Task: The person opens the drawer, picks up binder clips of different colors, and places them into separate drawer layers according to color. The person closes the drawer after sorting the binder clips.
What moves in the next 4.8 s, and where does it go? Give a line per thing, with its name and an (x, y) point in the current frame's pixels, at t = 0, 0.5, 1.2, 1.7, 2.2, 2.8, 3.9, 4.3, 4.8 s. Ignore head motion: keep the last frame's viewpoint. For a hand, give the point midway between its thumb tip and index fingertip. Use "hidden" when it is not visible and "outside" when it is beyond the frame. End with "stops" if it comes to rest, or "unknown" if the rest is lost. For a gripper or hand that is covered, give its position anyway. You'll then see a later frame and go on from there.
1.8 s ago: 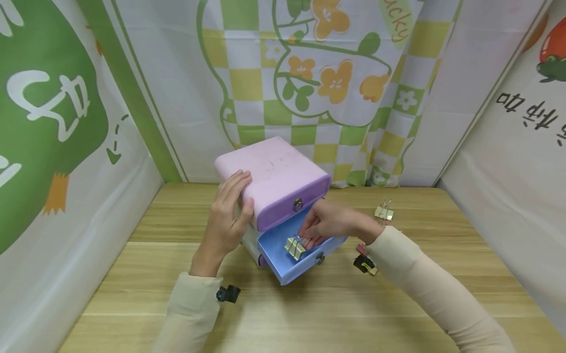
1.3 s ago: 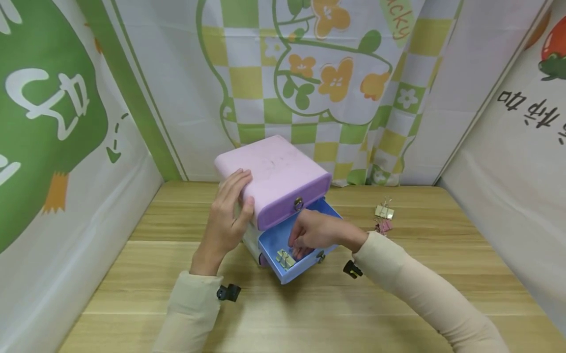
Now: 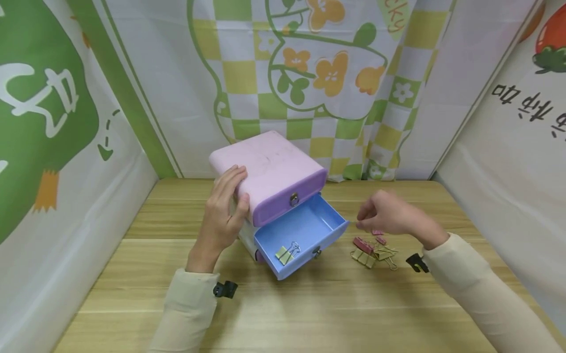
yellow binder clip: (363, 258) (363, 258) (362, 261) (365, 264) (367, 260) (362, 229) (317, 217) (305, 230) (296, 241)
right hand: (347, 225) (362, 241) (359, 250) (361, 253) (365, 248) (362, 218) (318, 203) (305, 215) (295, 226)

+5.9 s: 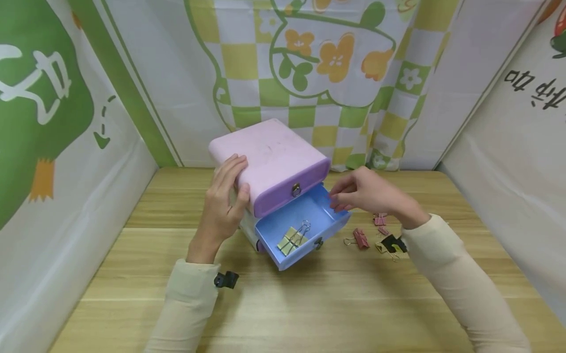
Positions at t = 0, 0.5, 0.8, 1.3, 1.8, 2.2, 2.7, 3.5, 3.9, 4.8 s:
yellow binder clip: (385, 246) (385, 246) (385, 246) (385, 246) (381, 252) (380, 259) (379, 257) (376, 226) (365, 207) (318, 212)
right hand: (324, 198) (353, 208) (368, 219) (389, 239) (379, 251) (376, 251) (376, 248) (372, 221) (362, 204) (314, 203)

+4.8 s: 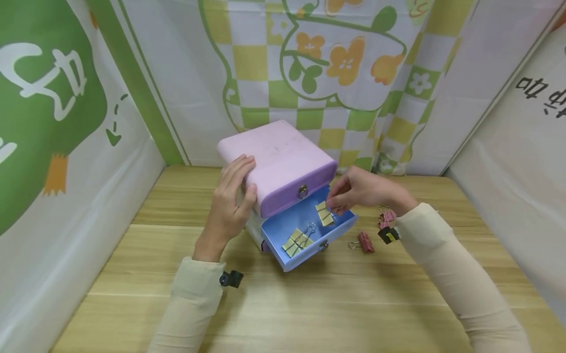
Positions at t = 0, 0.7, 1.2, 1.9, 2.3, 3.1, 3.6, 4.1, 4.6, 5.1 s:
yellow binder clip: (325, 214) (310, 234) stops
yellow binder clip: (391, 201) (391, 201) (391, 201) (391, 201) (391, 201) (390, 199) (388, 201) (385, 200) (382, 196) (371, 189)
right hand: (320, 205) (309, 219) (332, 199) (358, 190) (369, 186) (386, 182) (380, 191) (381, 191) (379, 188) (369, 180)

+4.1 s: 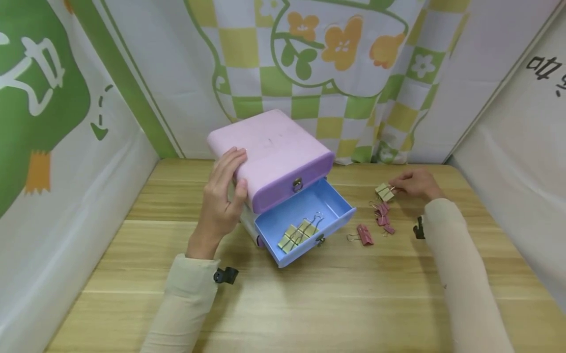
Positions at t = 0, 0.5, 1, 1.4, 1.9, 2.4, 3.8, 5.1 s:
yellow binder clip: (385, 192) (382, 188) (369, 181) (345, 189) (322, 199) (311, 209) (307, 216) (307, 216)
right hand: (381, 183) (379, 179) (368, 172) (344, 176) (320, 182) (309, 194) (331, 209) (311, 248)

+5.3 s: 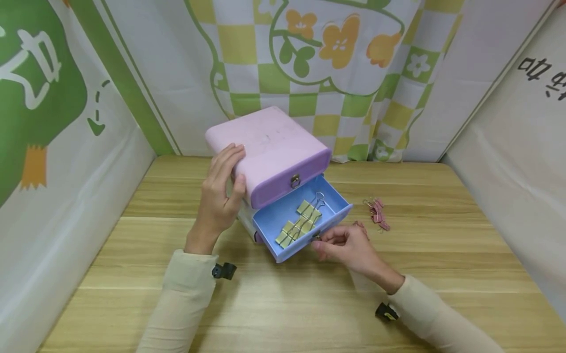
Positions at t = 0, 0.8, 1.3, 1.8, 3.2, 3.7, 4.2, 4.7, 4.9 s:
blue plastic drawer: (301, 219) (300, 216) (297, 211) (292, 206) (288, 200) stops
right hand: (308, 246) (310, 239) (304, 230) (295, 219) (284, 207) (288, 210) (288, 215) (285, 221) (286, 222)

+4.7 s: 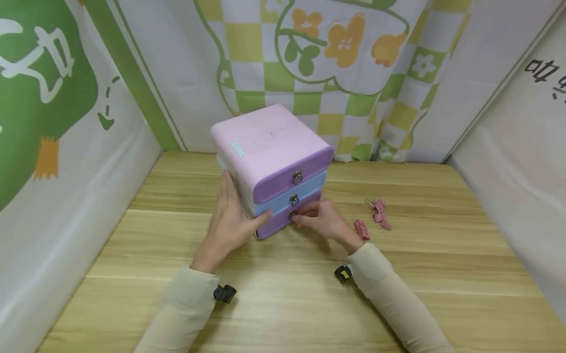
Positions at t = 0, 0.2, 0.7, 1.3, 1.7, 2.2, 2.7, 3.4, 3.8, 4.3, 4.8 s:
purple plastic drawer: (289, 216) (289, 216) (289, 216) (292, 221) (296, 225) (299, 231) stops
pink binder clip: (362, 229) (362, 229) (362, 229) (362, 229) (362, 229) (362, 229) hidden hidden (361, 226) (355, 214) (325, 212)
left hand: (243, 190) (246, 187) (247, 186) (247, 186) (247, 186) (247, 186) (217, 163) (235, 154) stops
right hand: (287, 218) (288, 219) (288, 220) (294, 229) (302, 239) (309, 250) (345, 232) (349, 224) (355, 218) (357, 205) (329, 204)

